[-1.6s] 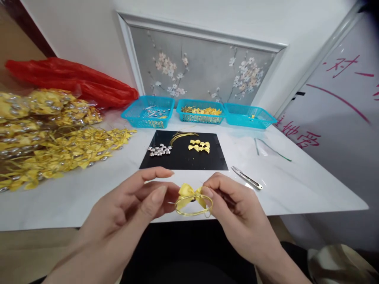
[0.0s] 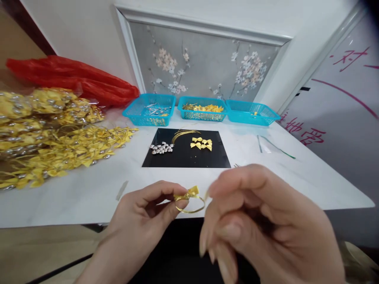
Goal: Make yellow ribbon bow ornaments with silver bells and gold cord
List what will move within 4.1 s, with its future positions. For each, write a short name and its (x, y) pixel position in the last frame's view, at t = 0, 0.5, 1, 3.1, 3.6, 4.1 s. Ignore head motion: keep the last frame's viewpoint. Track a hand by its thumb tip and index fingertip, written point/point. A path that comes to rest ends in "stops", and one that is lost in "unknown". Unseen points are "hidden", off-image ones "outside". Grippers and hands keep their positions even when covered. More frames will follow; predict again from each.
yellow ribbon bow ornament with silver bell and gold cord loop: (189, 195) (186, 198) (195, 201) (190, 200) (197, 193) (194, 197)
sewing needle with yellow thread: (233, 177) (235, 177) (212, 204) hidden hidden hidden
left hand: (191, 195)/(190, 197) (174, 193)/(182, 197) (193, 199)/(190, 202) (177, 202)/(186, 218) (181, 199)/(193, 198) (184, 206)/(192, 213)
right hand: (203, 218)/(190, 214) (235, 188)/(228, 174) (209, 209)/(210, 208) unknown

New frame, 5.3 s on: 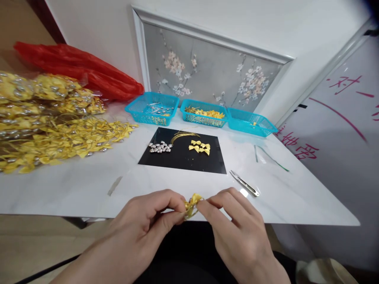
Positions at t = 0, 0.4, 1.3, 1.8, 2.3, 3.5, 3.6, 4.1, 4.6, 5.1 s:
yellow ribbon bow ornament with silver bell and gold cord loop: (192, 204) (192, 202) (186, 194) (182, 195) (191, 205) (194, 206) (192, 208) (188, 210) (188, 208) (183, 224)
sewing needle with yellow thread: hidden hidden (242, 187) (245, 188) (251, 188) hidden hidden hidden hidden hidden
left hand: (182, 203)/(180, 221) (182, 203)/(182, 220) (186, 190)/(182, 208) (184, 199)/(179, 206) (185, 203)/(196, 217) (193, 216)/(193, 220) (191, 214)/(190, 226) (189, 203)/(186, 220) (189, 202)/(187, 217) (190, 207)/(190, 219)
right hand: (212, 206)/(197, 207) (211, 204)/(195, 208) (230, 194)/(228, 213) (236, 192)/(233, 202) (242, 193)/(240, 199) (176, 229)/(164, 230) (195, 218)/(178, 227) (205, 208)/(191, 215) (202, 208)/(190, 214) (194, 211)/(174, 211)

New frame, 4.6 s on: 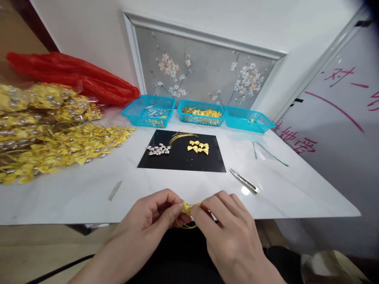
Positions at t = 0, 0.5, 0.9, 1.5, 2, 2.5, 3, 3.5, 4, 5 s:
yellow ribbon bow ornament with silver bell and gold cord loop: (187, 209) (183, 225) (188, 209) (189, 203) (191, 203) (188, 201) (190, 189) (197, 191) (200, 192) (201, 192)
metal thread snips: (245, 181) (245, 181) (245, 181) (245, 181) (245, 181) (245, 181) (241, 176) (208, 210) (205, 200) (239, 181)
sewing needle with yellow thread: hidden hidden (200, 209) (215, 184) (220, 177) (248, 166) (215, 191) hidden hidden hidden
left hand: (188, 203)/(187, 218) (190, 208)/(190, 219) (189, 202)/(181, 222) (186, 195)/(189, 205) (196, 203)/(171, 211) (190, 199)/(187, 202) (191, 193)/(192, 189) (199, 197)/(193, 188) (201, 198)/(198, 192) (207, 194)/(208, 195)
right hand: (201, 209)/(190, 215) (194, 212)/(174, 213) (203, 197)/(202, 207) (215, 172)/(218, 175) (220, 170)/(220, 173) (247, 165)/(247, 171) (245, 175)/(243, 174) (215, 216)/(202, 221) (210, 203)/(196, 206) (216, 188)/(209, 185)

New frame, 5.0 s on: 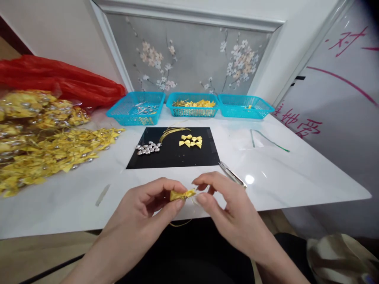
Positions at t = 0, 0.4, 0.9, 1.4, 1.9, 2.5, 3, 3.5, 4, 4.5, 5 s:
yellow ribbon bow ornament with silver bell and gold cord loop: (183, 195) (181, 195) (176, 199) (177, 202) (174, 201) (172, 204) (174, 195) (171, 194) (166, 214) (157, 222) (159, 226)
left hand: (189, 196)/(191, 198) (157, 180)/(169, 178) (177, 198)/(183, 195) (168, 203)/(176, 213) (169, 204)/(168, 213) (170, 202)/(175, 208) (164, 204)/(165, 190) (164, 196)/(164, 192) (143, 223)/(153, 216) (152, 211)/(154, 197) (158, 214)/(155, 209)
right hand: (199, 190)/(193, 186) (191, 184)/(197, 206) (190, 203)/(187, 202) (189, 205)/(183, 224) (176, 210)/(177, 206) (180, 204)/(175, 202) (190, 200)/(185, 182) (198, 200)/(192, 185) (168, 204)/(166, 215) (179, 204)/(166, 206) (163, 214)/(166, 228)

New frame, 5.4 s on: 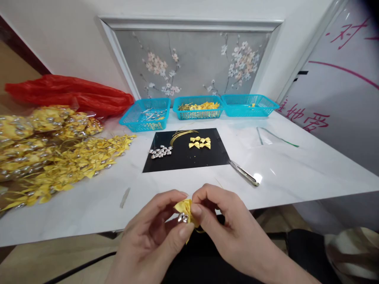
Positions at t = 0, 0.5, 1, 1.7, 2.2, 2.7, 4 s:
yellow ribbon bow ornament with silver bell and gold cord loop: (185, 212) (186, 212) (186, 209) (195, 212) (187, 214) (192, 211) (161, 206)
left hand: (188, 214)/(183, 200) (189, 217)/(184, 210) (191, 218)/(186, 211) (197, 218)/(189, 216) (190, 208)/(170, 184) unknown
right hand: (191, 206)/(195, 218) (197, 210)/(198, 215) (192, 207)/(198, 221) (194, 195)/(202, 214) (206, 185)/(204, 195) (190, 201)/(197, 211) (179, 196)/(170, 207)

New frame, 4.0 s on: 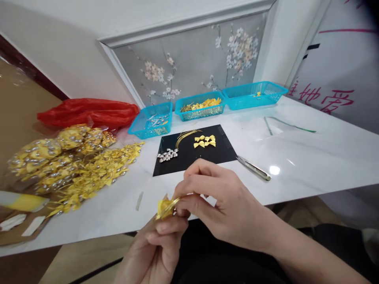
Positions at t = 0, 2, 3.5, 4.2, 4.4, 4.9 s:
yellow ribbon bow ornament with silver bell and gold cord loop: (166, 208) (107, 195) hidden hidden hidden hidden
left hand: (171, 218)/(161, 199) (102, 205)/(115, 200) (192, 186)/(191, 186) (207, 190)/(218, 195) (205, 192)/(216, 195) (195, 187)/(202, 195)
right hand: (178, 198)/(170, 210) (112, 189)/(112, 192) (228, 160)/(227, 168) (237, 182)/(232, 190) (226, 181)/(215, 188) (214, 173)/(209, 180)

